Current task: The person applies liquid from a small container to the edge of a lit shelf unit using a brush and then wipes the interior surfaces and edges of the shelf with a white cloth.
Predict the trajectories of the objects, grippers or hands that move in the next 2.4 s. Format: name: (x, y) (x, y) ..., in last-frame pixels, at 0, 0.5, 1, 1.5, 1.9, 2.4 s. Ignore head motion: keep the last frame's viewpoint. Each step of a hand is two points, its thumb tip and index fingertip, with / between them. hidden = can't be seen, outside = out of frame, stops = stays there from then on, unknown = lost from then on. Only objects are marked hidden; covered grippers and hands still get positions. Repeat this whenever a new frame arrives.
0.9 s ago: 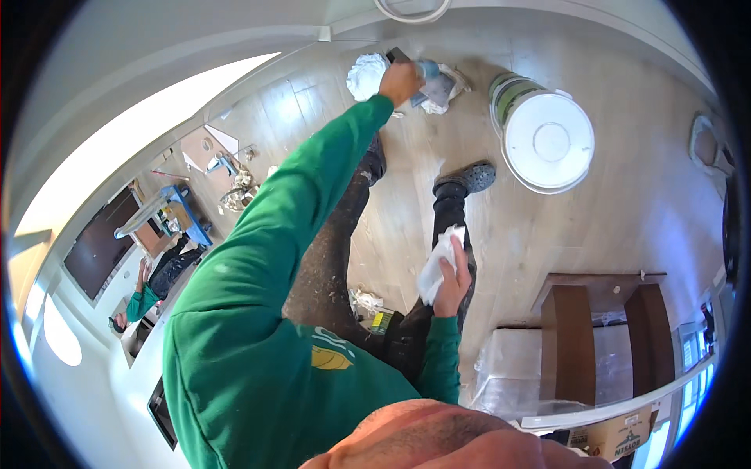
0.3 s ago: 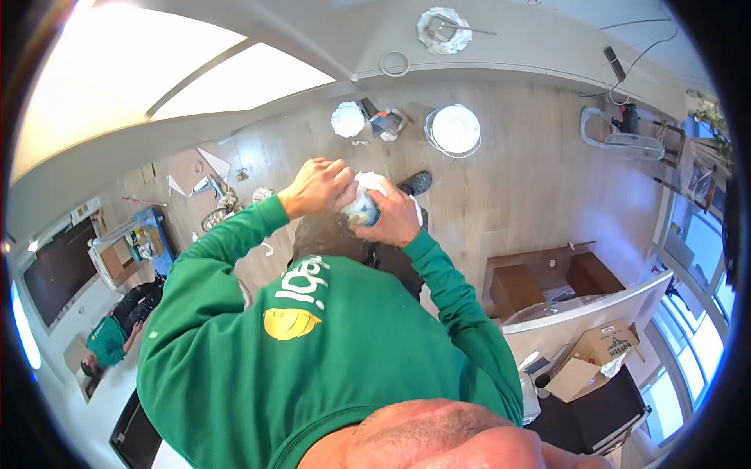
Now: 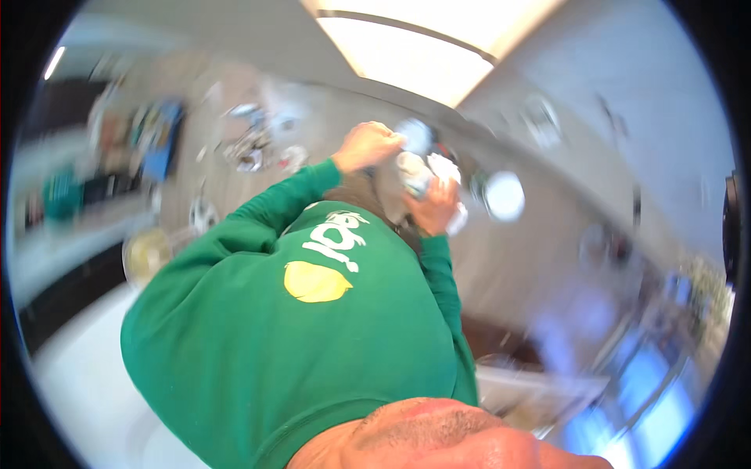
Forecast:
small plastic bottle with blue label: (413, 174) (297, 136) (264, 239) (266, 328) (270, 343) (309, 332)
white cloth: (444, 170) (362, 237) (297, 291) (254, 326) (263, 342) (304, 323)
left hand: (399, 143)/(387, 148) (310, 158)/(291, 129) (274, 244)/(260, 240) (254, 314)/(253, 307) (271, 350)/(272, 341) (298, 334)/(300, 335)
right hand: (406, 195)/(432, 179) (306, 157)/(300, 117) (286, 252)/(258, 233) (277, 334)/(259, 325) (275, 349)/(265, 339) (310, 338)/(307, 322)

